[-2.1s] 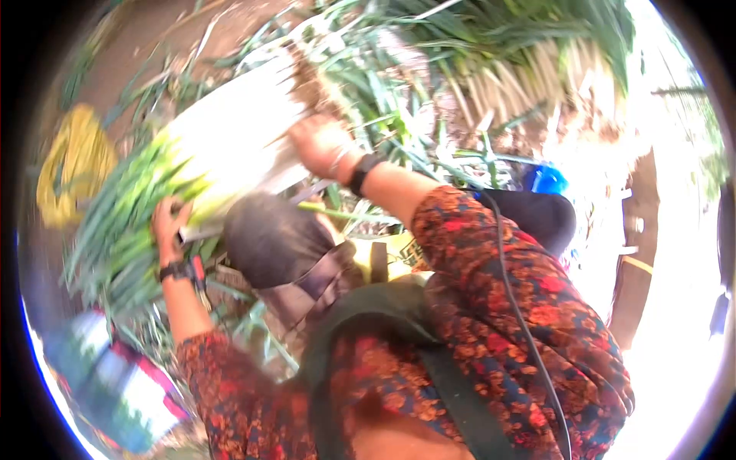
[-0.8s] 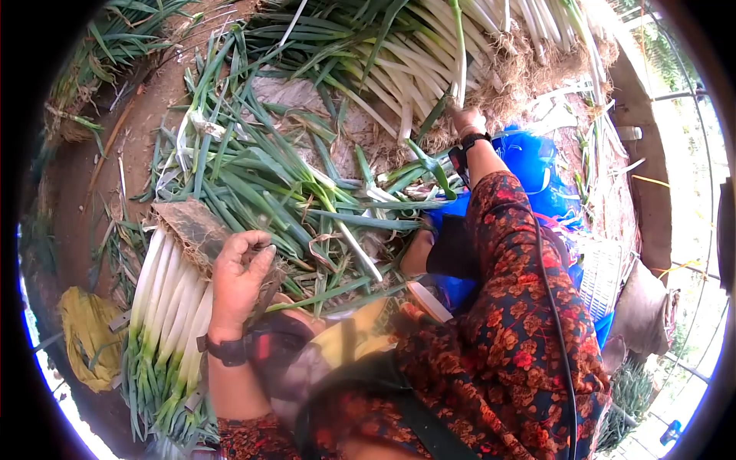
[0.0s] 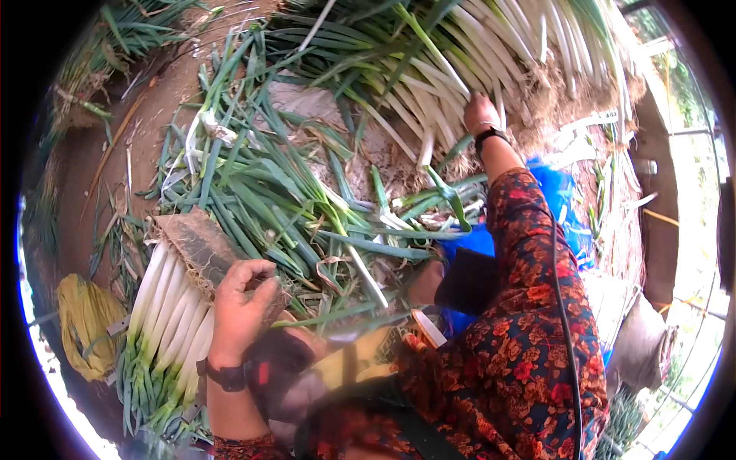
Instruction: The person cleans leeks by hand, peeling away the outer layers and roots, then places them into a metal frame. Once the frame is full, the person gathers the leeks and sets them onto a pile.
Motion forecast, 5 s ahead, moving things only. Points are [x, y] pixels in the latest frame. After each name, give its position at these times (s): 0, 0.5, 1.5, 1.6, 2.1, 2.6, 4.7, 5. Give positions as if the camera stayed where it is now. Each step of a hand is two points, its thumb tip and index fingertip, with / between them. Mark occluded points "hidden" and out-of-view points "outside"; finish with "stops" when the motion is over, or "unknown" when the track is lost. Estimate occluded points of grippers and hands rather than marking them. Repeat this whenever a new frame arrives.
small bunch of leeks: [435, 53] [379, 98] [166, 268] [161, 264] [179, 294] [126, 415] hidden hidden
small bunch of leeks: hidden hidden hidden hidden hidden hidden [551, 14] [511, 40]
left hand: [273, 284]/[271, 272] [269, 278]/[263, 266] [179, 267]/[177, 255] [176, 264]/[171, 254] [175, 261]/[181, 255] [125, 425]/[126, 412] unknown
right hand: [472, 103]/[471, 96] [411, 175]/[425, 165] [407, 321]/[403, 306] [424, 290]/[424, 271] [295, 368]/[292, 350] [181, 379]/[160, 358] unknown

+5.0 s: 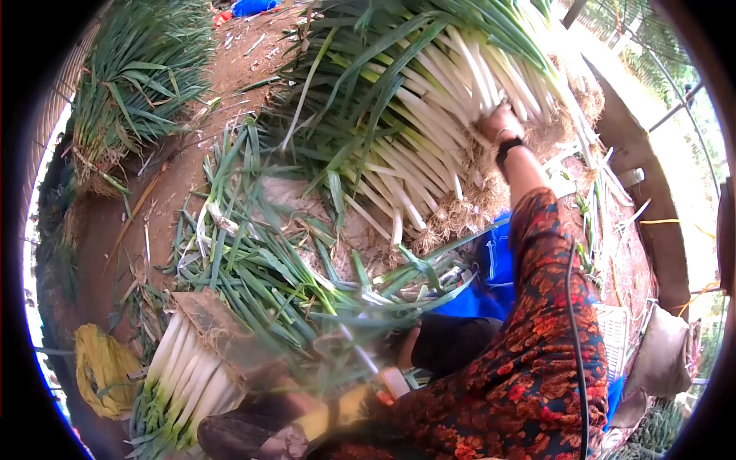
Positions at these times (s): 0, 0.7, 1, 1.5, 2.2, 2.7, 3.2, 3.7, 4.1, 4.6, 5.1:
small bunch of leeks: [440, 113] [279, 319] [276, 328] [246, 362] [172, 428] [176, 418] [181, 401] hidden hidden hidden hidden
pair of thick leeks: hidden hidden hidden hidden hidden hidden hidden hidden [419, 108] [390, 106] [288, 243]

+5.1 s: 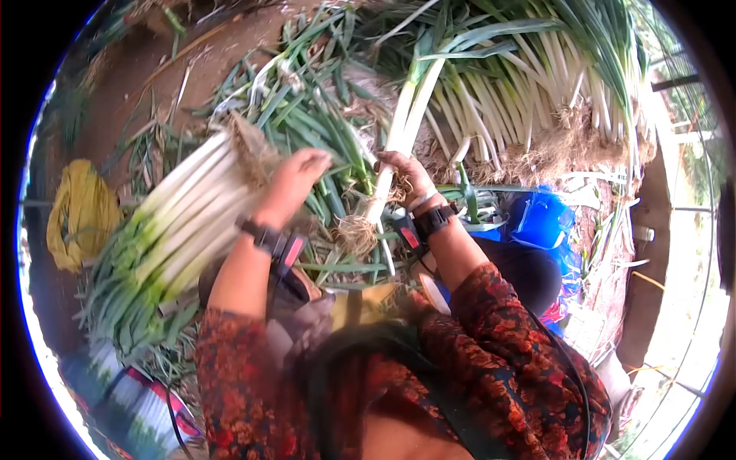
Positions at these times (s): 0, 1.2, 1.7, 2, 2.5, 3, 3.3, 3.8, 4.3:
pair of thick leeks: [414, 98] [285, 136] [204, 182] [95, 258] [137, 240] [140, 236] stops
left hand: [326, 158]/[329, 157] [319, 137]/[307, 126] [185, 157]/[191, 145] [67, 285]/[72, 263] [129, 252]/[115, 239] [137, 244]/[136, 232] [144, 266]/[141, 256] [149, 266]/[146, 262] [150, 250]/[142, 241]
right hand: [385, 153]/[382, 154] [362, 265]/[382, 236] [344, 284]/[353, 248] [207, 250]/[199, 218] [215, 188]/[209, 170] [210, 201]/[213, 182] [208, 208]/[210, 183] stops

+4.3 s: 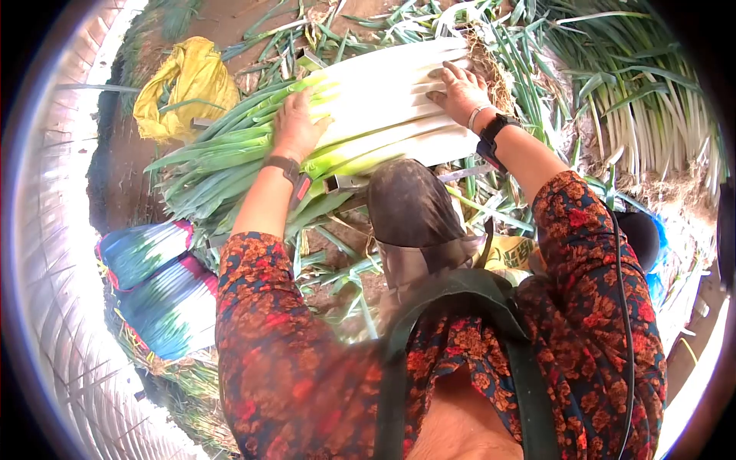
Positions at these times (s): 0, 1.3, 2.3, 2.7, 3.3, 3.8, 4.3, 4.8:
single leek: hidden [646, 120] [622, 129] [662, 153] [659, 209] [392, 60] [320, 75] [330, 72]
left hand: [328, 117]/[319, 105] [334, 96]/[328, 81] [528, 107]/[530, 96] [630, 163]/[634, 153] [647, 201]/[648, 203] [387, 72]/[394, 47] [289, 101]/[283, 92] [284, 102]/[281, 96]
right hand: [431, 95]/[434, 75] [654, 154]/[649, 153] [600, 200]/[604, 202] [648, 217]/[642, 213] [644, 350]/[635, 332] [588, 169]/[590, 152] [444, 54]/[439, 50] [439, 51]/[434, 44]

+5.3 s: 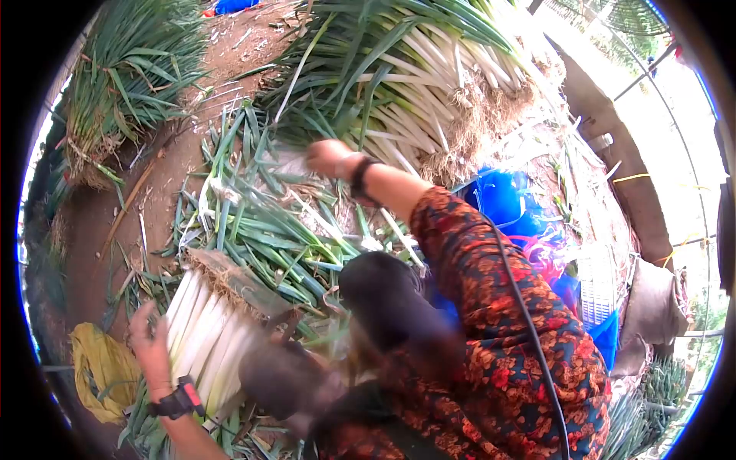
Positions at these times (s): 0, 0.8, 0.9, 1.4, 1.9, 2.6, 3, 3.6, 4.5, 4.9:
single leek: hidden [404, 44] [391, 61] [372, 138] [308, 181] [135, 386] [156, 369] [160, 368] hidden hidden
left hand: [162, 326]/[152, 307] [330, 253]/[326, 233] [330, 256]/[327, 237] [323, 266]/[316, 250] [264, 253]/[261, 239] [140, 390]/[130, 382] [165, 383]/[160, 378] [151, 413]/[151, 413] [171, 330]/[162, 317] [435, 220]/[432, 215]
right hand: [308, 166]/[313, 164] [406, 103]/[418, 97] [391, 139]/[401, 132] [390, 224]/[393, 220] [411, 264]/[406, 257] [179, 341]/[173, 329] [190, 310]/[189, 298] [192, 308]/[188, 293] [262, 210]/[268, 207] [406, 114]/[416, 107]

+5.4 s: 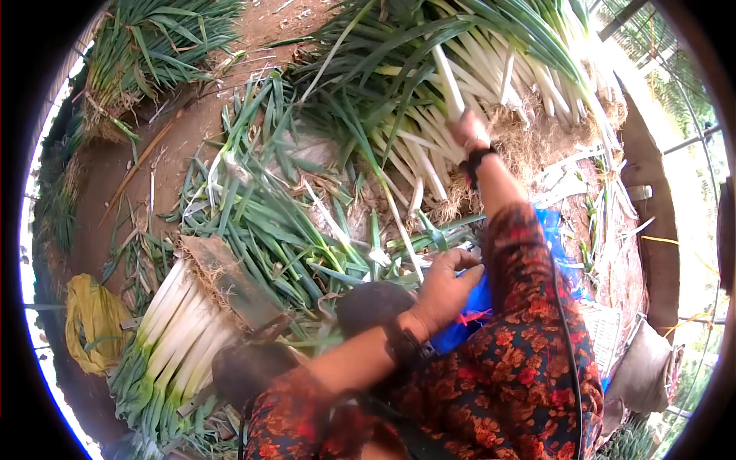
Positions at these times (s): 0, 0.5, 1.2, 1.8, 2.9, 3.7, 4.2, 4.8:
single leek: [439, 55] [388, 181] [335, 245] [121, 397] [157, 359] hidden hidden hidden
leafy leek: [444, 71] [398, 191] hidden hidden [396, 218] stops
bunch of long-leaved leeks: hidden hidden hidden hidden hidden [480, 76] [467, 66] [450, 172]
left hand: [477, 268]/[475, 262] [455, 252]/[450, 249] [341, 212]/[344, 217] [111, 395]/[106, 380] [169, 378]/[162, 377] [145, 379]/[143, 376] [146, 346]/[147, 347] [160, 330]/[160, 326]
right hand: [444, 126]/[463, 122] [423, 254]/[427, 253] [456, 362]/[449, 349] [195, 358]/[180, 347] [199, 331]/[200, 318] [488, 99]/[494, 101] [486, 99]/[498, 101] [439, 254]/[447, 253]

